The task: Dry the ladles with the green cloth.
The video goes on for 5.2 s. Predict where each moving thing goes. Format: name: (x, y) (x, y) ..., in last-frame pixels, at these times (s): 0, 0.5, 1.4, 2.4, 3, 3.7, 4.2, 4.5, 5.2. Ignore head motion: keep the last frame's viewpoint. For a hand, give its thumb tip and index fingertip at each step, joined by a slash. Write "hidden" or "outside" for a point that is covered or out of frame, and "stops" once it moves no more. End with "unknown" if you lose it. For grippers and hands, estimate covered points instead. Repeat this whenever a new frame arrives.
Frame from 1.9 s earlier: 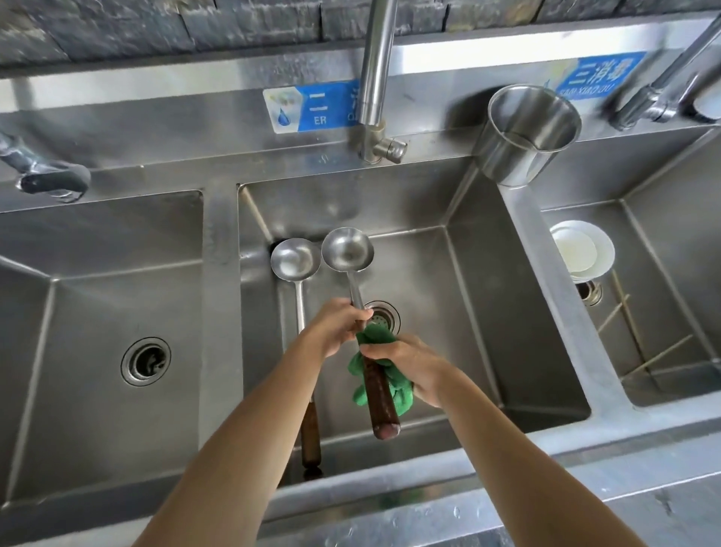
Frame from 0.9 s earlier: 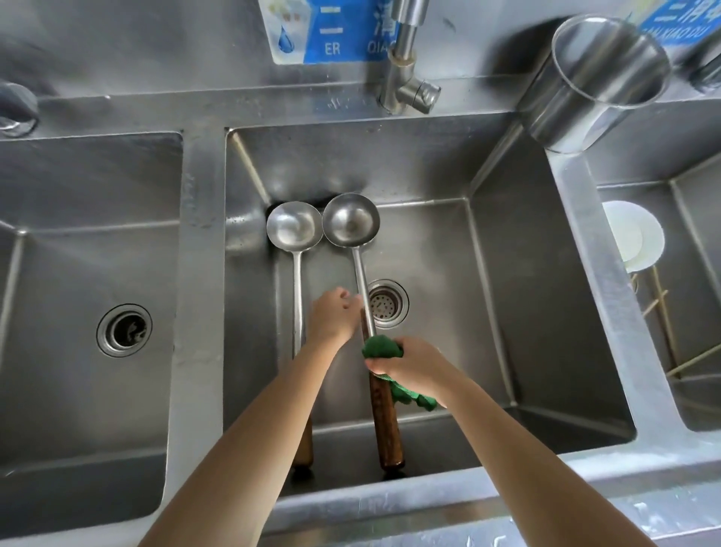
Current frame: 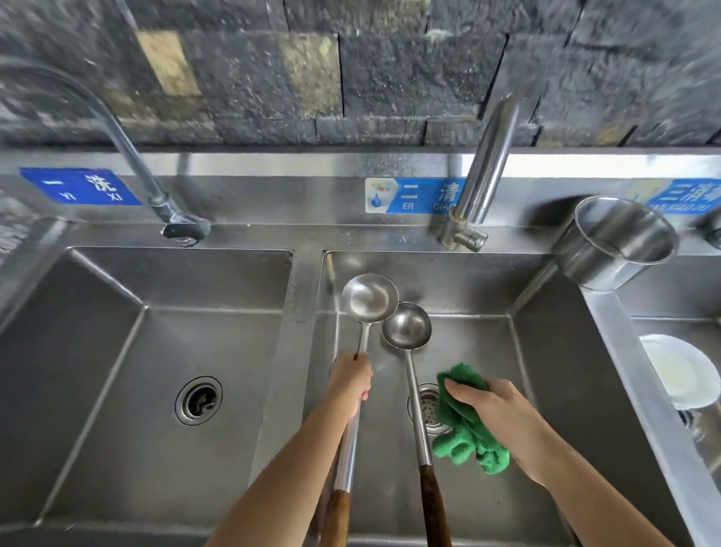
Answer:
steel ladle with lighter wooden handle: (353, 423) (281, 402) hidden hidden hidden hidden hidden hidden hidden
green cloth: (467, 421) (456, 196) hidden outside outside hidden hidden hidden hidden
left hand: (360, 363)/(368, 367) (338, 267)/(343, 279) outside outside outside outside outside outside unknown
right hand: (443, 383)/(446, 405) (442, 45)/(436, 115) unknown

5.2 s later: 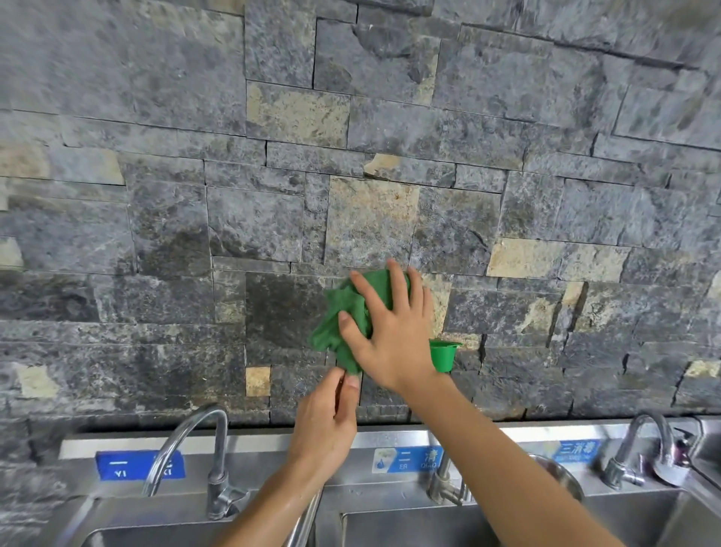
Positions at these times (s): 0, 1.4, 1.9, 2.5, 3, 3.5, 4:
steel ladle with lighter wooden handle: (321, 474) (321, 484) (351, 416) (369, 330) (366, 301) (351, 332) (343, 346)
green cloth: (355, 316) (355, 337) (377, 297) (373, 266) (343, 302) (344, 303) (325, 317)
left hand: (355, 377)/(354, 400) (352, 374)/(363, 394) (360, 399)/(355, 439) (358, 380)/(357, 414) (361, 373)/(358, 398) (328, 399)/(344, 428) (334, 438)/(338, 466)
right hand: (345, 315)/(355, 278) (348, 322)/(353, 326) (372, 275)/(375, 280) (370, 242)/(365, 248) (347, 268)/(341, 277) (336, 282)/(334, 291) (321, 287)/(319, 285)

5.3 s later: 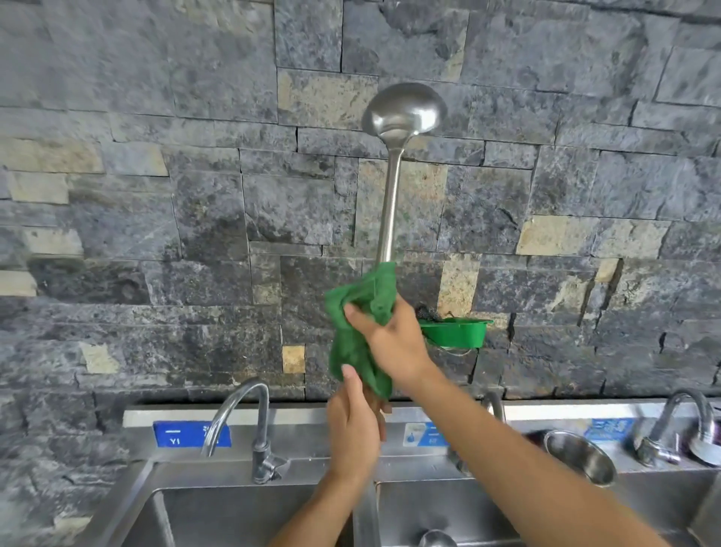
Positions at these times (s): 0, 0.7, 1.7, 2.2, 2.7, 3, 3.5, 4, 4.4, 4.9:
steel ladle with lighter wooden handle: (383, 271) (356, 330) (395, 417) (420, 481) (424, 538) outside outside outside outside outside
green cloth: (360, 327) (391, 420) (520, 543) (549, 442) (430, 369) (422, 461) outside outside outside outside
left hand: (349, 365)/(386, 402) (334, 276)/(343, 290) (284, 312)/(313, 337) (341, 363)/(370, 378) (417, 453)/(433, 470) (408, 501)/(422, 522) (424, 514)/(441, 536) outside outside outside
right hand: (348, 308)/(354, 303) (374, 415)/(369, 388) (489, 538)/(485, 513) (513, 396)/(506, 389) (438, 396)/(425, 362) (418, 458)/(401, 442) unknown

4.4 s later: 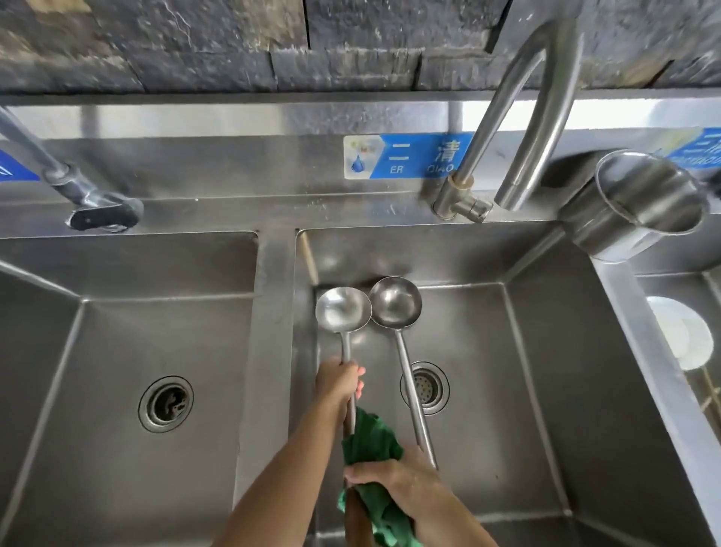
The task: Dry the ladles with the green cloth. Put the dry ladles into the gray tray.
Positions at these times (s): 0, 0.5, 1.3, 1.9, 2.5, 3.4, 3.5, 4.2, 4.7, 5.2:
steel ladle with dark wooden handle: (418, 420) (418, 420) (418, 420) (418, 420) (418, 420) (418, 420) (418, 420) (408, 405) (428, 431) (380, 426)
green cloth: (375, 474) (361, 465) (381, 476) (333, 467) outside (225, 387) (226, 387) (282, 387) stops
left hand: (349, 368)/(357, 371) (342, 369)/(348, 374) (357, 367)/(350, 371) (347, 308)/(334, 335) outside (175, 369)/(160, 339) (178, 372)/(167, 348) (278, 305)/(281, 297) (420, 397)/(423, 403) (370, 392)/(370, 398)
right hand: (343, 497)/(350, 472) (335, 491)/(339, 474) (352, 473)/(363, 469) (361, 332)/(335, 338) (299, 385)/(295, 355) (320, 346)/(337, 350) (312, 343)/(333, 355) (398, 397)/(409, 381) (427, 440)/(421, 469) (380, 439)/(382, 451)

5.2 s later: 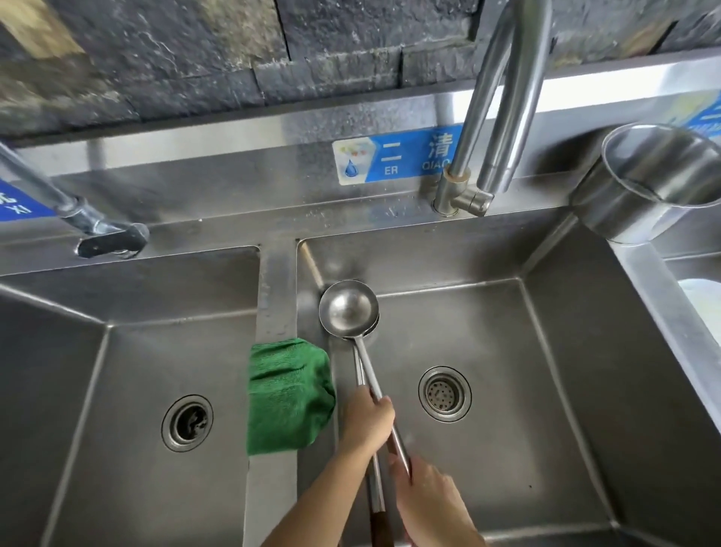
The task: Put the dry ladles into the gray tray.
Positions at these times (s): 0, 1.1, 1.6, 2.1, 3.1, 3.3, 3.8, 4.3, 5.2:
left hand: (383, 399)/(384, 405) (400, 386)/(390, 389) unknown
right hand: (394, 449)/(399, 461) (378, 509)/(378, 484) unknown

